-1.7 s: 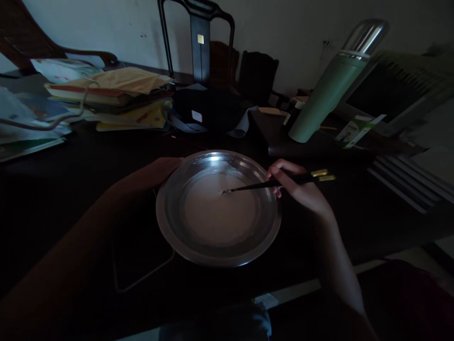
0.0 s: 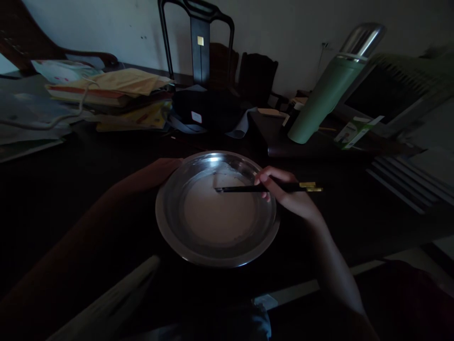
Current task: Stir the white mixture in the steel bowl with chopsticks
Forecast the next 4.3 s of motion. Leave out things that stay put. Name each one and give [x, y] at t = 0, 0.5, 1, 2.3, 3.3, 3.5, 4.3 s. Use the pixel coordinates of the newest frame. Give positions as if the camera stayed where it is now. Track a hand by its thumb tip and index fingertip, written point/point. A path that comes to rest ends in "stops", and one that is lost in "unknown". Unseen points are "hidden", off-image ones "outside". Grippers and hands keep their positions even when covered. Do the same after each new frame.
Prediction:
pair of black chopsticks with gold bands: [270, 188] [277, 181] [287, 177] [272, 188] [273, 191] [293, 189] [269, 191]
right hand: [260, 175]/[259, 187] [268, 167]/[266, 180] [276, 162]/[274, 175] [260, 181]/[262, 189] [263, 180]/[264, 191] [277, 173]/[278, 188] [258, 183]/[259, 192]

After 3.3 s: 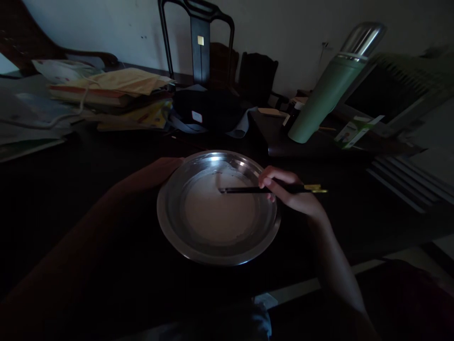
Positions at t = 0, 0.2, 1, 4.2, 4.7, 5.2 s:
pair of black chopsticks with gold bands: [274, 189] [294, 188] [269, 190] [273, 199] [270, 194] [271, 188]
right hand: [264, 179]/[265, 190] [278, 172]/[278, 187] [259, 182]/[260, 191] [259, 191]/[264, 200] [259, 187]/[263, 195] [260, 182]/[266, 191]

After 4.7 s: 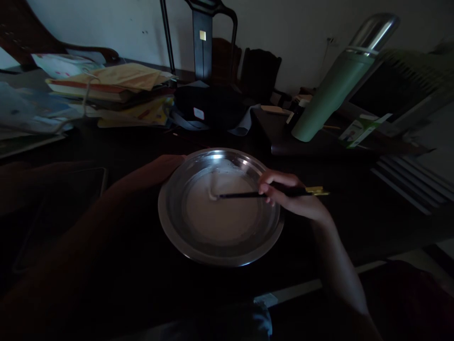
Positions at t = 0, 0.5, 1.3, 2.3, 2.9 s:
pair of black chopsticks with gold bands: [274, 193] [275, 187] [290, 178] [288, 179] [277, 193]
right hand: [262, 186]/[267, 194] [264, 181]/[269, 190] [276, 171]/[279, 182] [276, 173]/[279, 183] [266, 186]/[269, 194]

